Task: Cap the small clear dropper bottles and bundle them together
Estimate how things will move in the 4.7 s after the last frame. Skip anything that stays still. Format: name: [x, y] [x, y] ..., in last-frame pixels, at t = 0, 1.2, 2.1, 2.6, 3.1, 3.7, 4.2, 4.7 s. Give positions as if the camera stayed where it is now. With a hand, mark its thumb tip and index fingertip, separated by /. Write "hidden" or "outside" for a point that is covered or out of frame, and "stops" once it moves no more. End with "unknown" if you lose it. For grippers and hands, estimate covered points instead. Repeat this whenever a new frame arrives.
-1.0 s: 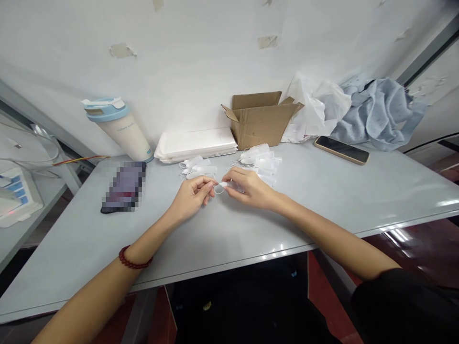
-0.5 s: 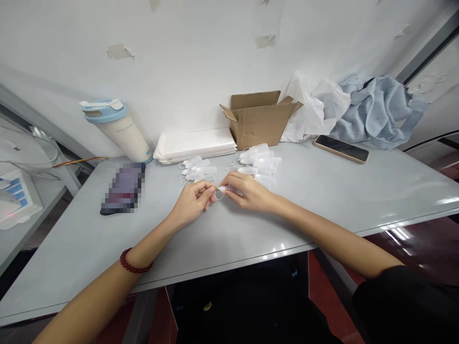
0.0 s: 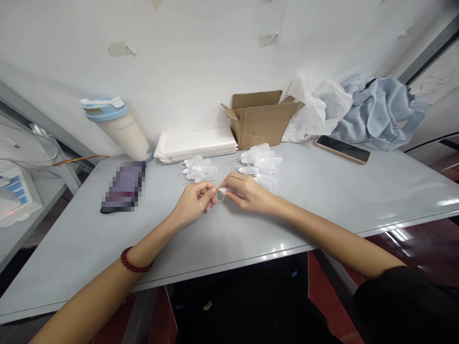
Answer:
small clear dropper bottle: [231, 192] [230, 190] [230, 187] [230, 188] [199, 163] stops
small clear dropper bottle: hidden hidden hidden hidden hidden [248, 169] [244, 166] [237, 175]
left hand: [219, 189]/[217, 199] [219, 189]/[214, 202] [213, 179]/[212, 193] [217, 187]/[213, 200] [185, 161]/[188, 170] [185, 167]/[188, 174] [196, 169]/[190, 157] [214, 180]/[215, 183]
right hand: [225, 193]/[222, 192] [223, 191]/[223, 191] [220, 190]/[220, 189] [221, 192]/[221, 190] [237, 166]/[238, 170] [245, 172]/[243, 169] [241, 169]/[238, 166] [233, 177]/[231, 176]

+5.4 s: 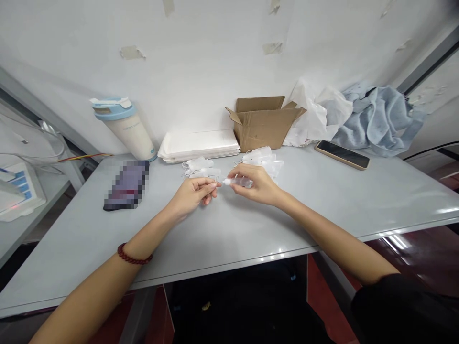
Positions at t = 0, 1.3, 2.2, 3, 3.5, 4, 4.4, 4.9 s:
small clear dropper bottle: [237, 182] [237, 184] [235, 186] [235, 190] [234, 186] [233, 190] [233, 187] [197, 164]
left hand: [220, 184]/[216, 195] [221, 186]/[221, 192] [217, 179]/[220, 189] [223, 193]/[220, 200] [216, 182]/[218, 189] [222, 189]/[217, 200] [221, 188]/[216, 197] [194, 170]/[193, 175]
right hand: [234, 184]/[229, 182] [234, 187]/[229, 185] [231, 189]/[226, 186] [231, 195]/[225, 190] [229, 189]/[223, 181] [229, 195]/[222, 186] [228, 192]/[222, 183] [246, 174]/[240, 170]

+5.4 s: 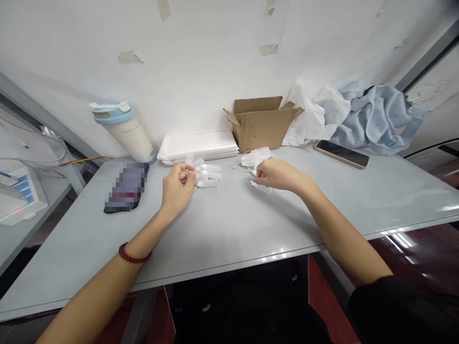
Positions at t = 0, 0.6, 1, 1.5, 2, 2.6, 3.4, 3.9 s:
small clear dropper bottle: [262, 185] [254, 186] [244, 188] [241, 193] [241, 193] [240, 192] [237, 192] [237, 196]
left hand: [196, 174]/[194, 172] [216, 190]/[218, 190] [216, 182]/[219, 190] [222, 190]/[221, 196] [224, 192]/[223, 198] [223, 193]/[222, 200] [223, 192]/[223, 200] [224, 197]/[224, 206]
right hand: [257, 181]/[267, 185] [253, 191]/[252, 190] [242, 193]/[237, 190] [236, 197]/[233, 195] [236, 197]/[235, 199] [234, 195]/[232, 198] [229, 193]/[230, 198] [229, 198]/[229, 203]

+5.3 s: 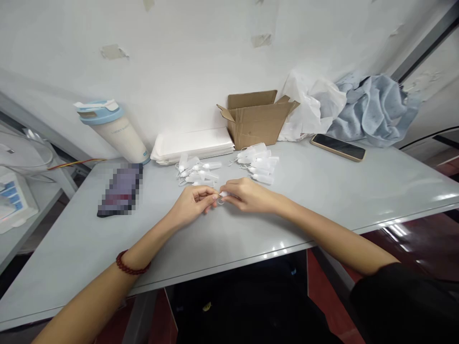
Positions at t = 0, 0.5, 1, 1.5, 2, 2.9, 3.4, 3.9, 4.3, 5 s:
small clear dropper bottle: [232, 195] [231, 193] [230, 196] [193, 159] stops
small clear dropper bottle: [263, 178] [263, 178] [263, 178] [261, 175] [259, 172] [238, 179] [236, 184] [234, 184] [235, 183] [233, 191]
left hand: [220, 197]/[220, 202] [219, 193]/[218, 198] [220, 196]/[218, 201] [184, 166]/[183, 170] [190, 172]/[187, 162] [210, 180]/[213, 179] [212, 181]/[214, 185] [217, 186]/[219, 190] [217, 187]/[219, 191] [218, 195]/[218, 203]
right hand: [223, 198]/[223, 202] [224, 197]/[222, 195] [223, 200]/[221, 199] [244, 177]/[246, 172] [258, 176]/[260, 177] [235, 185]/[233, 184] [232, 186]/[230, 190] [230, 183]/[228, 189] [229, 184]/[227, 189] [229, 192]/[223, 197]

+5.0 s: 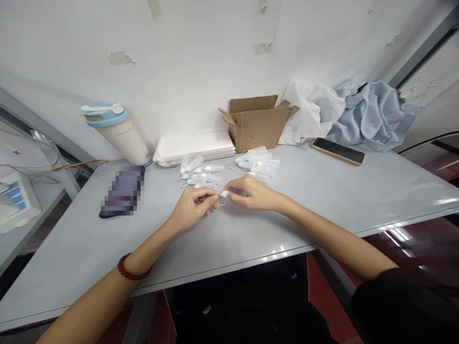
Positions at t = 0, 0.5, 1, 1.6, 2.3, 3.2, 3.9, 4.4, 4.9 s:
small clear dropper bottle: [235, 193] [234, 190] [227, 183] [227, 188] [226, 184] [228, 186] [194, 165] stops
left hand: [220, 197]/[220, 205] [218, 190]/[218, 201] [213, 185]/[211, 194] [215, 189]/[212, 199] [213, 186]/[211, 196] [215, 189]/[213, 199] [192, 172]/[193, 178] [187, 171]/[188, 166] [203, 178]/[206, 180]
right hand: [230, 194]/[224, 199] [229, 191]/[223, 196] [224, 184]/[225, 190] [223, 188]/[223, 193] [225, 185]/[225, 190] [225, 186]/[225, 191] [247, 166]/[248, 160] [250, 167]/[249, 163] [245, 158]/[247, 165]

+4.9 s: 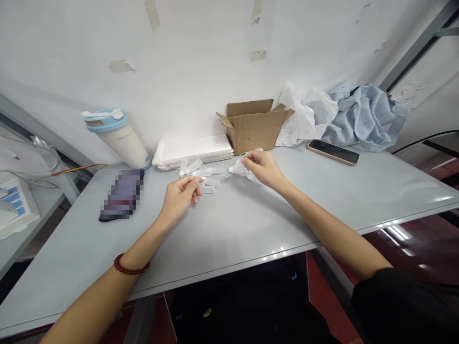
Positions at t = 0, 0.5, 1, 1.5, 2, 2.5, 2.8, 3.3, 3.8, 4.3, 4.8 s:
small clear dropper bottle: [239, 166] [231, 175] [228, 177] [228, 178] [226, 179] [225, 179] [226, 181] [226, 185] stops
left hand: [201, 180]/[205, 182] [211, 184]/[212, 190] [215, 187]/[215, 192] [214, 188]/[215, 192] [213, 186]/[212, 192] [212, 185]/[211, 192] [213, 187]/[213, 193] [213, 189]/[211, 198] [214, 190]/[213, 197] [214, 189]/[212, 197] [215, 191]/[211, 201]
right hand: [243, 160]/[244, 167] [235, 166]/[239, 175] [233, 167]/[237, 177] [232, 168]/[236, 178] [231, 169]/[236, 179] [230, 170]/[235, 180] [225, 176]/[231, 185] [223, 182]/[224, 189] [222, 183]/[222, 190] [223, 182]/[223, 188] [222, 186]/[221, 191]

